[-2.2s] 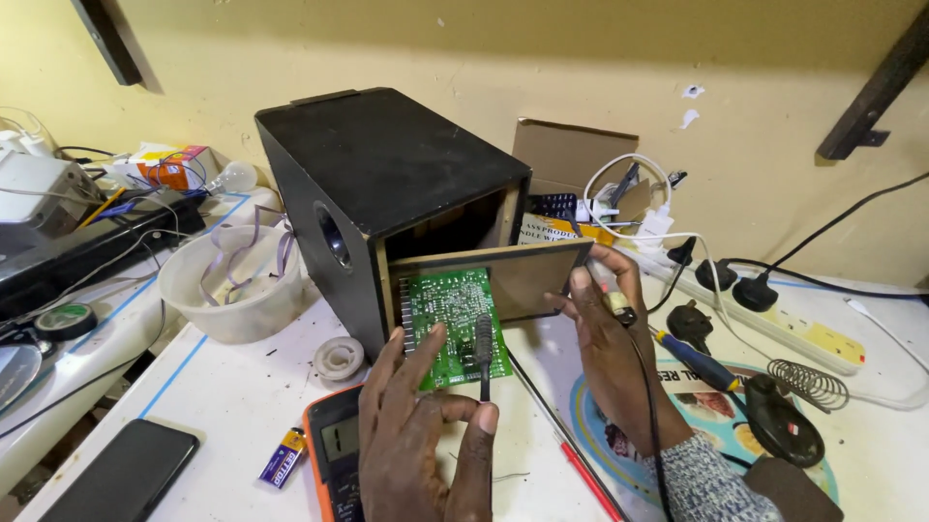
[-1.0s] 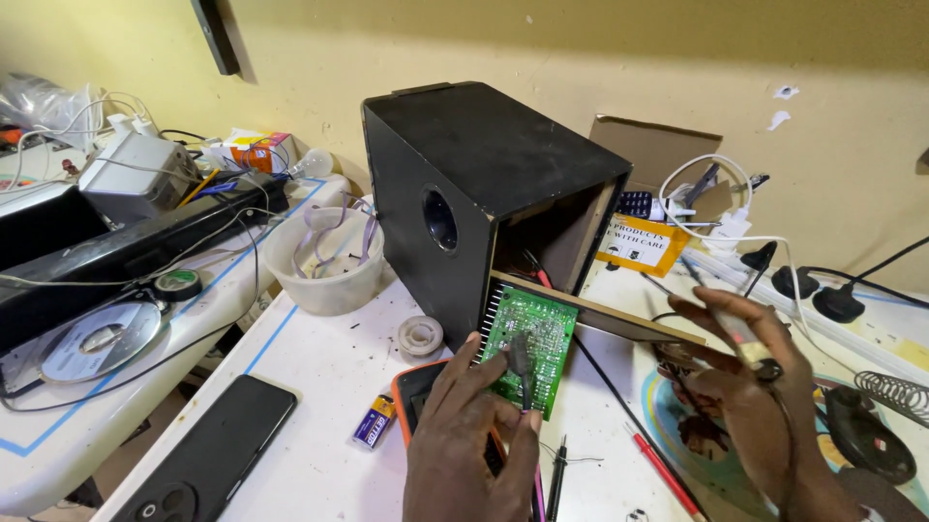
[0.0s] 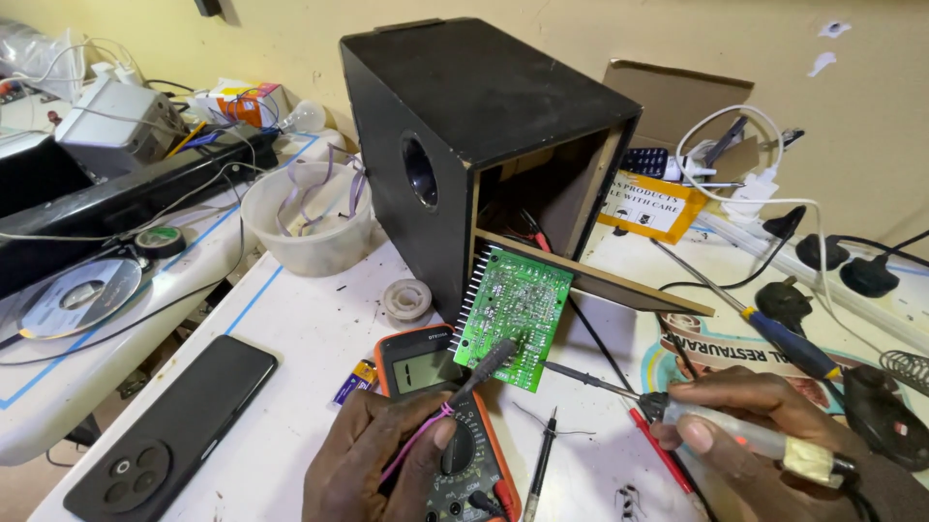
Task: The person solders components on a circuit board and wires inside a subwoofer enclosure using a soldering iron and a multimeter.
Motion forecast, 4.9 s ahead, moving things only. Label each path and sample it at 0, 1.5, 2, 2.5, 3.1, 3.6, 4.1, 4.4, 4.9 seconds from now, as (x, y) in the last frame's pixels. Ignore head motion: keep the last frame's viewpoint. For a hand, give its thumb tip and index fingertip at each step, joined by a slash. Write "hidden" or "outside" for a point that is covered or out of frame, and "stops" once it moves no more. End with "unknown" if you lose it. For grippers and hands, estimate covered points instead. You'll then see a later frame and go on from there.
soldering iron: (704, 422) (724, 411) (683, 422) (680, 422) (676, 418) (682, 420) (761, 390) (754, 403) (696, 427)
pink and black toothbrush: (447, 409) (450, 405) (451, 407) (451, 409) (451, 406) (454, 405) (465, 416) (494, 432) (433, 408)
left hand: (450, 423)/(446, 390) (455, 431)/(444, 418) (445, 423)/(432, 411) (446, 415)/(438, 415) (443, 417)/(434, 411) (444, 417)/(438, 416) (458, 432)/(465, 429) (478, 432)/(475, 419) (425, 426)/(420, 408)
right hand: (688, 424)/(682, 394) (719, 407)/(707, 383) (662, 423)/(647, 392) (648, 408)/(647, 383) (660, 408)/(657, 388) (645, 418)/(644, 391) (780, 387)/(750, 367) (773, 397)/(751, 378) (681, 417)/(663, 397)

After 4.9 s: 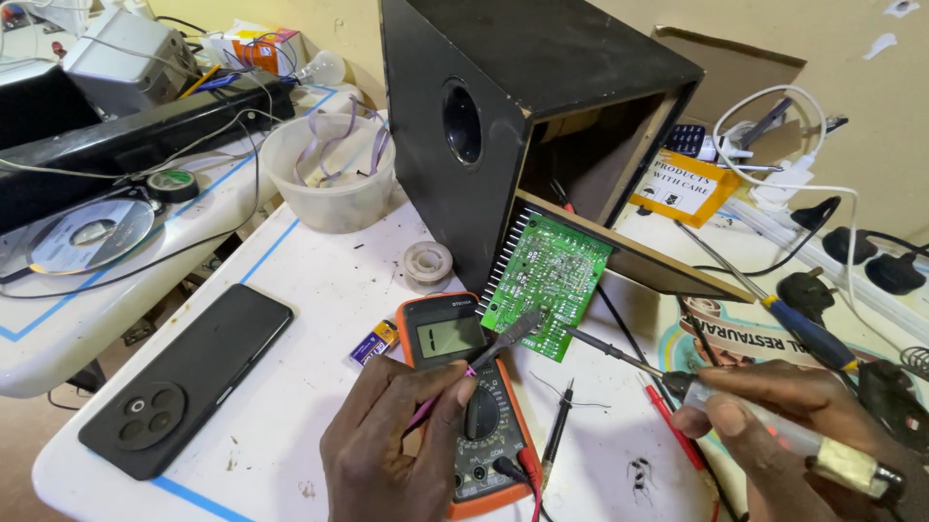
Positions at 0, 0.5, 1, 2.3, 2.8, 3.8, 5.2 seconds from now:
soldering iron: (726, 405) (739, 435) (702, 417) (793, 397) (747, 430) (703, 426) (822, 391)
pink and black toothbrush: (472, 368) (470, 369) (477, 367) (518, 411) (464, 339) (479, 358) (514, 384)
left hand: (464, 385)/(457, 367) (467, 382)/(457, 369) (470, 379)/(460, 367) (496, 410)/(506, 407) (462, 354)/(459, 329) (474, 371)/(471, 348) (522, 411)/(516, 400)
right hand: (713, 394)/(691, 375) (721, 417)/(707, 392) (677, 408)/(675, 382) (816, 393)/(795, 382) (742, 409)/(728, 387) (686, 398)/(687, 389) (854, 392)/(826, 371)

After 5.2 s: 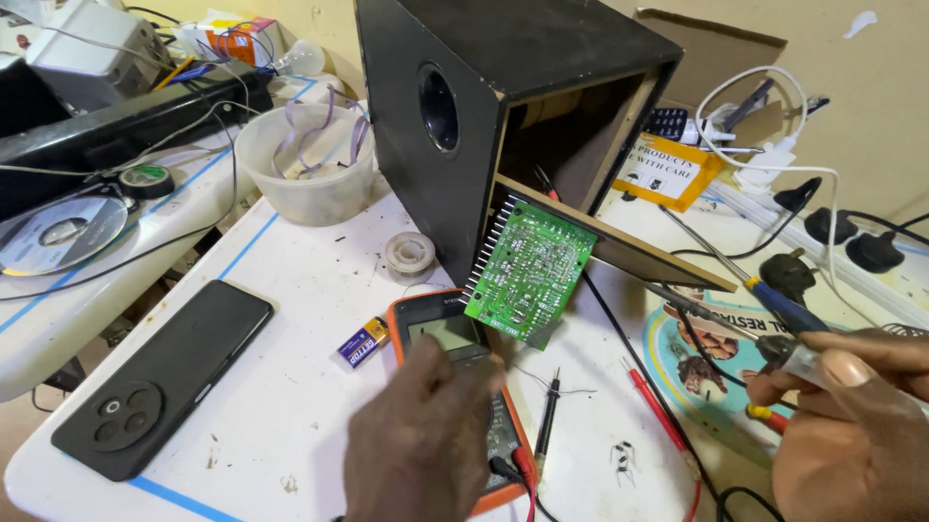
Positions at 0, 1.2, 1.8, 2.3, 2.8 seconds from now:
soldering iron: (806, 364) (707, 408) (744, 381) (777, 356) (707, 400)
pink and black toothbrush: (504, 365) (460, 336) (508, 381) (521, 384) (442, 340)
left hand: (512, 392)/(507, 381) (456, 348)/(451, 332) (487, 385)/(494, 381) (493, 377)/(501, 366) (438, 353)/(435, 336)
right hand: (837, 364)/(809, 345) (687, 390)/(680, 371) (761, 376)/(739, 355) (811, 352)/(785, 339) (688, 383)/(688, 370)

